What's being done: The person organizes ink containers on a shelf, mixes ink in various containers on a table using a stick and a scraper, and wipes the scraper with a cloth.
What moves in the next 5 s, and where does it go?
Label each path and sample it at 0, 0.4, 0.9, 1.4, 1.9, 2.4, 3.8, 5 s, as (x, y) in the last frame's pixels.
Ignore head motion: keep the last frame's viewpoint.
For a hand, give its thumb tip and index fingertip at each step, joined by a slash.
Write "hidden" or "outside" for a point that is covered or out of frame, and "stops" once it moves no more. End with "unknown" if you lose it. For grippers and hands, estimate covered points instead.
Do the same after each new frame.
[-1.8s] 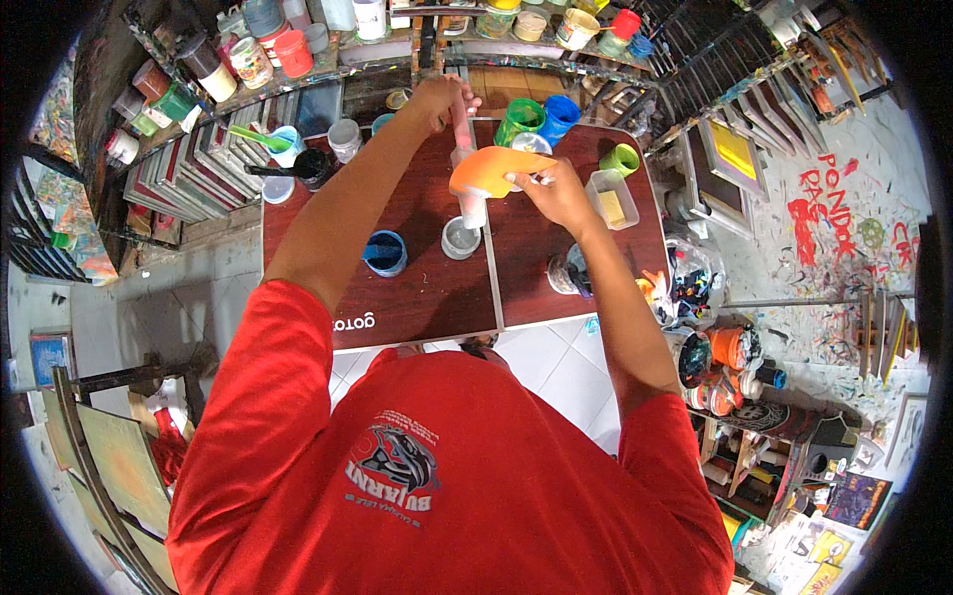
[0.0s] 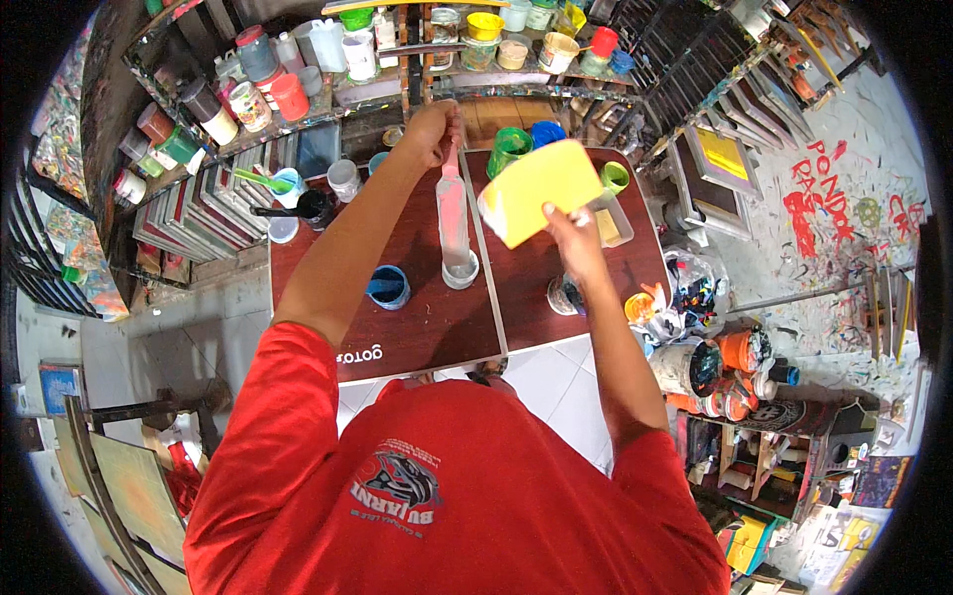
pink ink spatula: (451, 196) (476, 218) (466, 226) (469, 238) (448, 171) (465, 178) (445, 166) (475, 219)
orange plastic scraper: (539, 192) (514, 148) (507, 157) (497, 185) (503, 239) (542, 184) (535, 240) (520, 155)
left hand: (457, 101)/(454, 113) (487, 114)/(500, 122) (491, 116)/(501, 131) (478, 103)/(481, 111) (428, 95)/(430, 100) (445, 101)/(447, 108) (425, 91)/(425, 96) (498, 81)/(485, 102)
right hand: (543, 210)/(537, 201) (525, 167)/(521, 156) (518, 169)/(516, 157) (512, 196)/(509, 176) (515, 247)/(511, 234) (546, 202)/(546, 188) (542, 251)/(539, 235) (528, 170)/(529, 146)

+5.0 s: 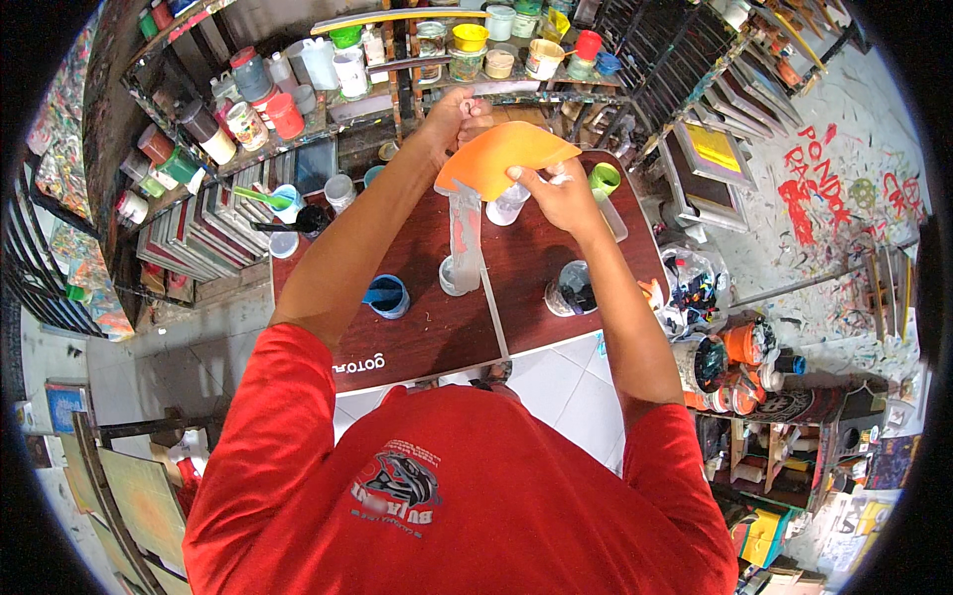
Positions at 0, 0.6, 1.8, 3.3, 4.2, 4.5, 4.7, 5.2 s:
pink ink spatula: (465, 223) (461, 224) (431, 196) (762, 431) (781, 388) (789, 390) (787, 393) hidden
orange plastic scraper: (502, 158) (497, 174) (560, 223) (695, 534) (754, 478) (758, 471) (767, 451) (785, 402)
left hand: (478, 89)/(467, 110) (445, 95)/(440, 109) (376, 97)/(388, 119) (708, 381)/(707, 376) (739, 376)/(740, 375) (737, 379)/(732, 374) (706, 384)/(700, 385) (621, 452)/(615, 450)
right hand: (510, 171)/(510, 149) (505, 184)/(503, 163) (561, 239)/(560, 231) (692, 540)/(691, 537) (755, 479)/(752, 480) (759, 474)/(755, 473) (765, 457)/(763, 456) (785, 415)/(781, 409)

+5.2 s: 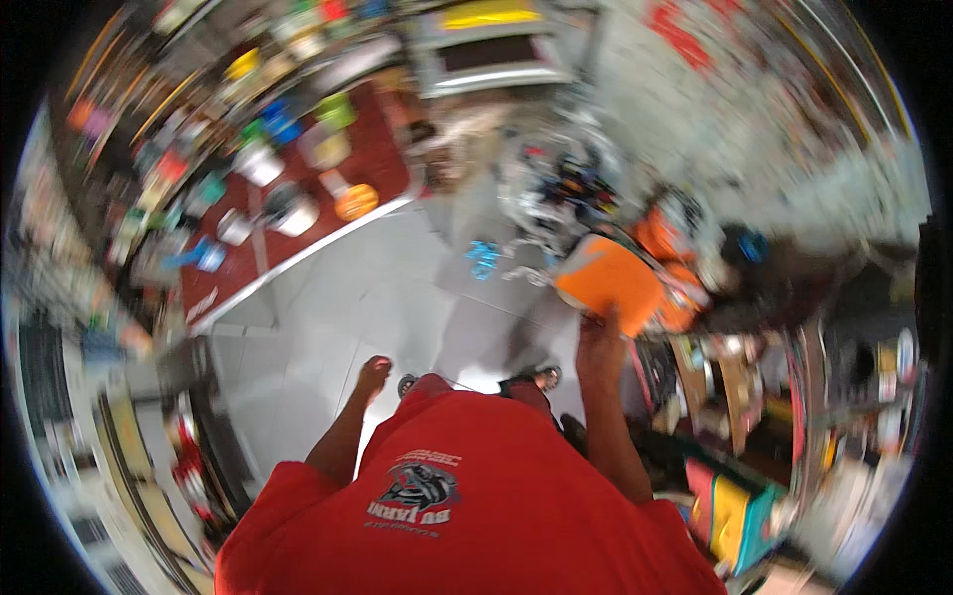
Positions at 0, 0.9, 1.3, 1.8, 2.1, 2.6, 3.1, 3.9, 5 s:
orange plastic scraper: (609, 283) (236, 201) (248, 164) (201, 162) (146, 172) (127, 202) (126, 198) (147, 157) (170, 177)
clear jar of grey ink: (234, 228) (234, 228) (233, 228) (189, 213) (132, 214) (111, 233) (106, 226) (113, 221) (122, 221)
left hand: (389, 365)/(390, 364) (255, 277)/(243, 274) (258, 235)/(236, 231) (213, 215)/(202, 219) (156, 214)/(144, 218) (134, 228)/(123, 231) (128, 221)/(118, 224) (137, 220)/(122, 218) (151, 222)/(127, 217)
right hand: (611, 307)/(610, 298) (238, 212)/(242, 204) (244, 184)/(251, 181) (199, 176)/(206, 169) (148, 182)/(151, 177) (131, 204)/(129, 200) (133, 199)/(126, 197) (150, 158)/(150, 156) (173, 176)/(174, 179)

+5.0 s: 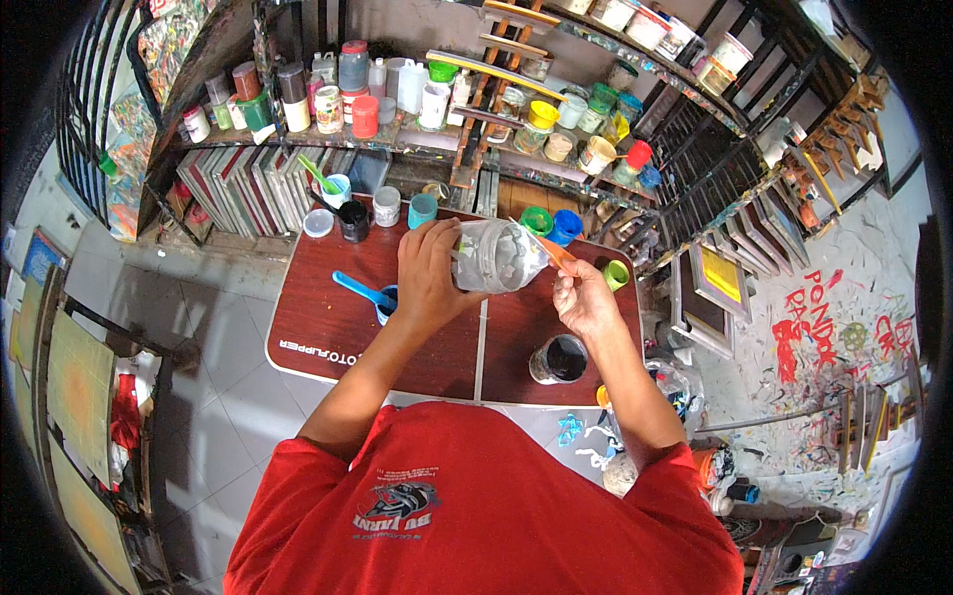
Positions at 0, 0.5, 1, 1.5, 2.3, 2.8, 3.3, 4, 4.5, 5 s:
orange plastic scraper: (552, 250) (572, 227) (581, 221) (577, 249) (556, 267) (609, 279) (656, 406) (658, 366) (652, 388) (577, 442)
clear jar of grey ink: (494, 256) (475, 267) (490, 255) (484, 256) (496, 255) (482, 269) (465, 350) (462, 332) stops
left hand: (487, 285)/(460, 228) (474, 298)/(449, 243) (493, 292)/(463, 232) (493, 295)/(457, 237) (512, 292)/(468, 244) (496, 305)/(461, 258) (468, 372)/(448, 345) (407, 386)/(390, 380) (306, 258)/(292, 234) (318, 247)/(325, 214)
right hand: (566, 260)/(559, 260) (590, 238)/(588, 236) (601, 235)/(599, 223) (601, 251)/(599, 240) (578, 291)/(573, 271) (618, 304)/(620, 298) (656, 421)/(650, 416) (645, 384)/(646, 382) (643, 425)/(649, 410) (557, 462)/(569, 457)

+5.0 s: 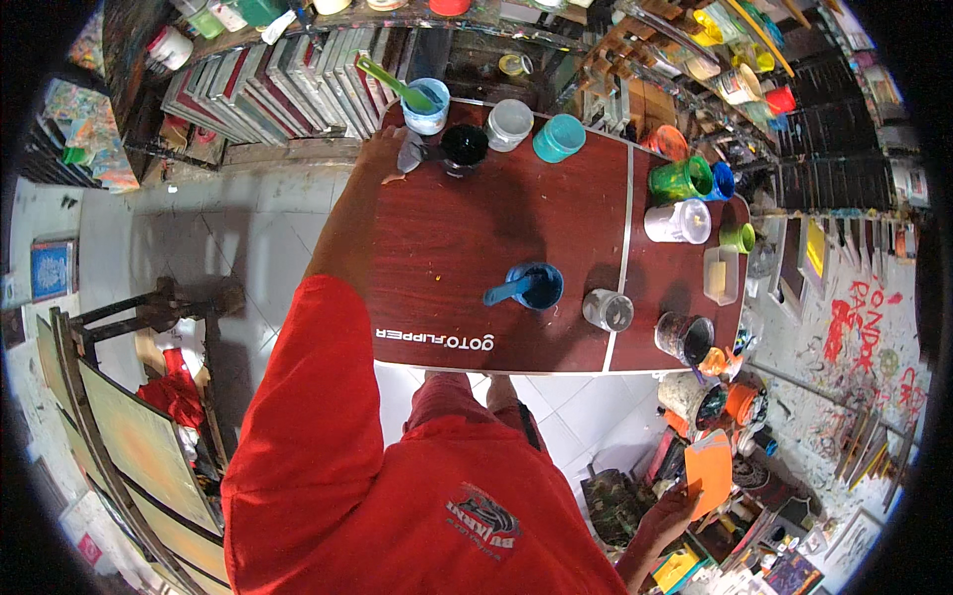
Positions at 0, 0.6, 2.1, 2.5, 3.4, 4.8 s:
orange plastic scraper: (709, 472) (685, 465) (666, 458) (673, 472) (646, 466) (624, 491)
clear jar of grey ink: (608, 309) (608, 309) (608, 309) (603, 309) (610, 399) (519, 100)
small round translucent lid: (410, 152) (407, 201) (424, 255) stops
left hand: (399, 176)/(404, 127) (401, 217)/(394, 167) (578, 337)/(561, 294) (590, 329)/(576, 289) (598, 418)/(596, 371) (525, 128)/(486, 89)
right hand: (692, 490)/(698, 478) (679, 486)/(677, 473) (662, 473)/(659, 463) (667, 484)/(662, 478) (640, 472)/(639, 468) (621, 498)/(616, 495)

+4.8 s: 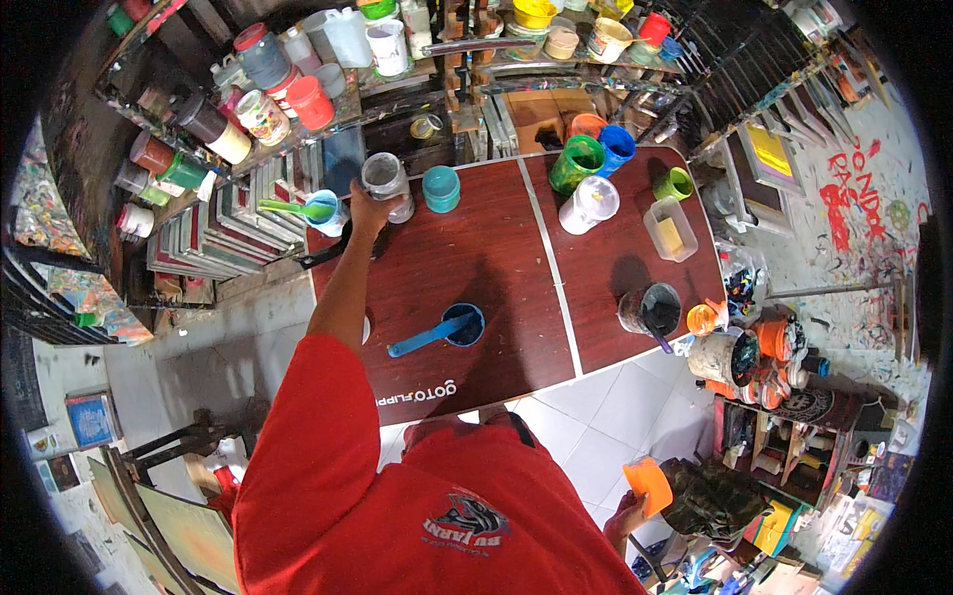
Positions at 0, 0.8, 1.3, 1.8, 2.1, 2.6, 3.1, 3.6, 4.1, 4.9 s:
orange plastic scraper: (648, 483) (639, 477) (609, 521) (621, 519) (623, 521) (615, 528) (692, 487) (747, 442) (754, 435) (771, 417)
clear jar of grey ink: (384, 178) (383, 177) (386, 176) (393, 171) (382, 171) (393, 168) (653, 194) (828, 230) (858, 170) (825, 55)
left hand: (406, 196)/(365, 179) (396, 196)/(348, 189) (397, 197)/(354, 183) (411, 186)/(383, 169) (395, 180)/(362, 163) (408, 178)/(380, 156) (654, 210)/(628, 160) (822, 249)/(823, 204) (862, 188)/(856, 155) (836, 71)/(819, 42)
right hand: (647, 491)/(641, 490) (638, 486)/(632, 484) (609, 526)/(603, 524) (621, 524)/(615, 522) (623, 526)/(617, 523) (616, 532)/(612, 529) (689, 489)/(686, 485) (744, 449)/(741, 447) (753, 440)/(749, 436) (774, 416)/(773, 419)

